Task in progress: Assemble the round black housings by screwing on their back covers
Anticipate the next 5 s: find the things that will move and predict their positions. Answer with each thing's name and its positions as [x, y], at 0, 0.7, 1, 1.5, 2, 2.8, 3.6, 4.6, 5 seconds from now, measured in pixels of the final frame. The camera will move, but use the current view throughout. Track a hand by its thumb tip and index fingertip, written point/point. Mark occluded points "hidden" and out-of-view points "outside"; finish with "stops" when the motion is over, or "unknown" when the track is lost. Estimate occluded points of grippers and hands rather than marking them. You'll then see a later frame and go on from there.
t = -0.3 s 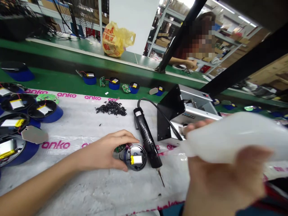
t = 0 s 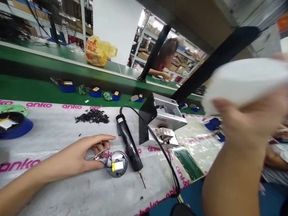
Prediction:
white plastic squeeze bottle: [245, 83] [175, 105] stops
grey-backed octagonal circuit board: [100, 155] [109, 155] [110, 152] [117, 153] [118, 152] [117, 150] [113, 150] stops
small black plastic piece: hidden hidden hidden hidden hidden [90, 123] [104, 144] [104, 146] [104, 147]
left hand: [104, 162]/[115, 140] [111, 168]/[112, 130] [98, 151]/[101, 114] [98, 121]/[99, 123] [94, 122]/[96, 125] [86, 122]/[89, 124] [104, 148]/[105, 141] [105, 150]/[104, 143] [105, 151]/[106, 144]
right hand: [215, 93]/[220, 65] [106, 166]/[103, 153] [122, 152]/[112, 150] [125, 160]/[123, 161] [125, 160]/[120, 159] [123, 157]/[115, 157] [118, 157]/[111, 151] stops

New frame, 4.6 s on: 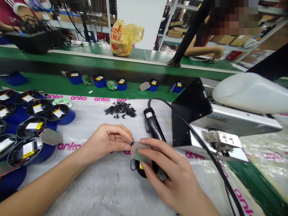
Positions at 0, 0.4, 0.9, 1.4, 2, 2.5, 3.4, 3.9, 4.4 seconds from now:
grey-backed octagonal circuit board: [141, 152] [142, 152] [143, 152] [144, 152] [162, 179] [154, 182] [149, 170] [146, 166] [147, 163]
left hand: [133, 148]/[133, 142] [133, 150]/[135, 144] [133, 150]/[137, 146] [131, 149]/[138, 133] [149, 187]/[161, 152] [150, 162]/[157, 152] [150, 166]/[154, 156] [144, 187]/[154, 153] [147, 170]/[155, 149]
right hand: [147, 160]/[138, 152] [149, 161]/[138, 152] [149, 160]/[138, 152] [152, 161]/[142, 142] [165, 185]/[158, 166] [158, 189]/[152, 167] [155, 179]/[145, 157] [162, 175]/[142, 168] [156, 171]/[144, 168]

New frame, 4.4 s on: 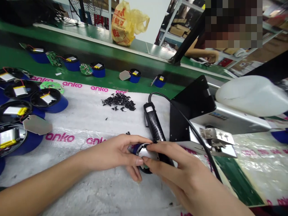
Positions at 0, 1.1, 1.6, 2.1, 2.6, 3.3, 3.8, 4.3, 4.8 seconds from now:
round black and blue housing: [145, 157] hidden hidden hidden [148, 157] [149, 157] [148, 158] [139, 157] [141, 158]
round black back cover: hidden hidden [256, 143] [286, 201] [200, 176] [174, 169] [169, 169] [148, 159] [149, 158]
right hand: [157, 164]/[144, 162] outside/[286, 112] [256, 146]/[259, 130] outside/[264, 169] [184, 168]/[186, 156] [165, 180]/[173, 149] [162, 178]/[170, 145] [146, 170]/[145, 147] [149, 173]/[148, 147]

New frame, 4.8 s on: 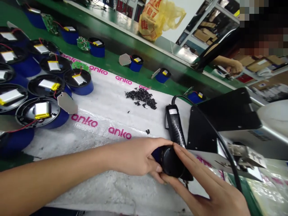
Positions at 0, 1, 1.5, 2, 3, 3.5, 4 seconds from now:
round black and blue housing: [166, 159] [169, 161] [163, 162] [170, 164] stops
round black back cover: [172, 161] [174, 163] [164, 161] [171, 165] [172, 165] [176, 167] [175, 167]
left hand: [165, 168]/[181, 149] [177, 158]/[177, 155] [179, 161]/[166, 150] [187, 164]/[170, 152] [188, 165]/[173, 154] [186, 164]/[183, 159] [183, 164]/[183, 162]
right hand: [170, 175]/[175, 150] [197, 171]/[196, 148] [181, 161]/[180, 143] unknown

